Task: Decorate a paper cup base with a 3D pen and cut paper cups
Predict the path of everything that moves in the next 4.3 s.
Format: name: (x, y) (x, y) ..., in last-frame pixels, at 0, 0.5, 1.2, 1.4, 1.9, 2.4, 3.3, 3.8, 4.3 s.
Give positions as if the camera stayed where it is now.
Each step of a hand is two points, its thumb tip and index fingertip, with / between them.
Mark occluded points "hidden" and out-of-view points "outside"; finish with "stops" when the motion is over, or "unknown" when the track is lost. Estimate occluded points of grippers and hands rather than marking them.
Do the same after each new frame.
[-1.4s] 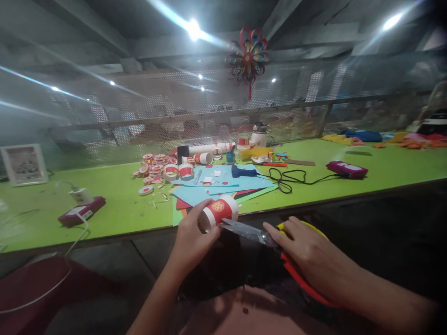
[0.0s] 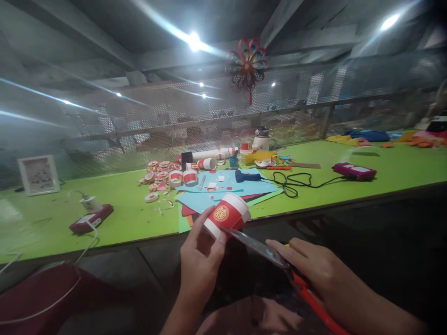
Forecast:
red and white paper cup: (227, 216) (229, 213) (232, 215) (233, 216) (237, 218) (241, 217) stops
large scissors with red and yellow handles: (286, 267) (286, 268) (280, 276) (279, 277) (279, 277) (287, 280) (279, 278) stops
left hand: (223, 230)/(213, 210) (227, 227)/(215, 205) (230, 234)/(219, 207) (229, 234)/(219, 208) (231, 231)/(222, 208) (230, 229)/(225, 210) (235, 233)/(226, 217) stops
right hand: (294, 267)/(266, 245) (293, 275)/(265, 253) (273, 291)/(270, 288) (272, 292)/(273, 296) (272, 297)/(265, 285) (275, 295)/(273, 295) (273, 293)/(259, 277) (271, 294)/(258, 280) (270, 291)/(256, 277)

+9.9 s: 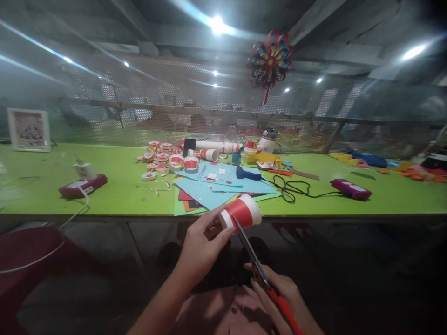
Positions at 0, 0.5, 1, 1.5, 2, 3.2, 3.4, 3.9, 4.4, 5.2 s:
large scissors with red and yellow handles: (264, 280) (264, 278) (265, 275) (264, 270) (263, 271) (263, 272) (263, 273) (263, 271) (263, 272) (265, 275)
left hand: (233, 228)/(229, 207) (232, 217)/(229, 205) (234, 221)/(230, 208) (237, 222)/(231, 206) (236, 220)/(230, 205) (233, 220)/(226, 206) (234, 219)/(227, 206) (232, 220)/(225, 204) (229, 221)/(222, 206) (234, 226)/(228, 210)
right hand: (253, 280)/(244, 270) (256, 281)/(246, 273) (257, 280)/(247, 271) (258, 276)/(245, 265) (260, 281)/(244, 270) (256, 288)/(252, 282) (260, 285)/(253, 286) (261, 290)/(250, 280) (258, 298)/(252, 289) (258, 286)/(252, 283)

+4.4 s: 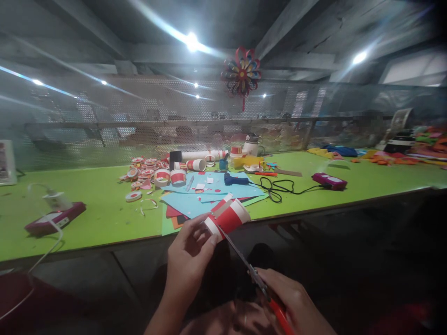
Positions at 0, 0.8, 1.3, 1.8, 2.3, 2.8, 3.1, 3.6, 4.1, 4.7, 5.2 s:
left hand: (217, 233)/(209, 218) (222, 237)/(216, 221) (221, 230)/(218, 221) (218, 229)/(215, 216) (218, 234)/(211, 215) (222, 237)/(217, 219) (222, 239)/(217, 221) (218, 235)/(219, 220) (222, 241)/(218, 223) (222, 238)/(216, 218) (217, 236)/(213, 219)
right hand: (256, 309)/(249, 301) (254, 296)/(248, 295) (259, 298)/(249, 295) (258, 302)/(250, 295) (254, 305)/(246, 296) (253, 310)/(241, 288) (254, 305)/(242, 289) (257, 305)/(248, 296) (264, 299)/(251, 285) (262, 299)/(253, 289) (259, 300)/(249, 287)

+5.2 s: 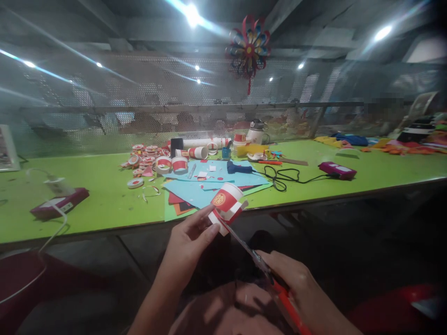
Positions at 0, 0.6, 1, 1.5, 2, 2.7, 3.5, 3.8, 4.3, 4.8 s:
red and white paper cup: (226, 206) (225, 209) (229, 210) (233, 215) (233, 212) (236, 215) (238, 234) (232, 234) (227, 237) (234, 235)

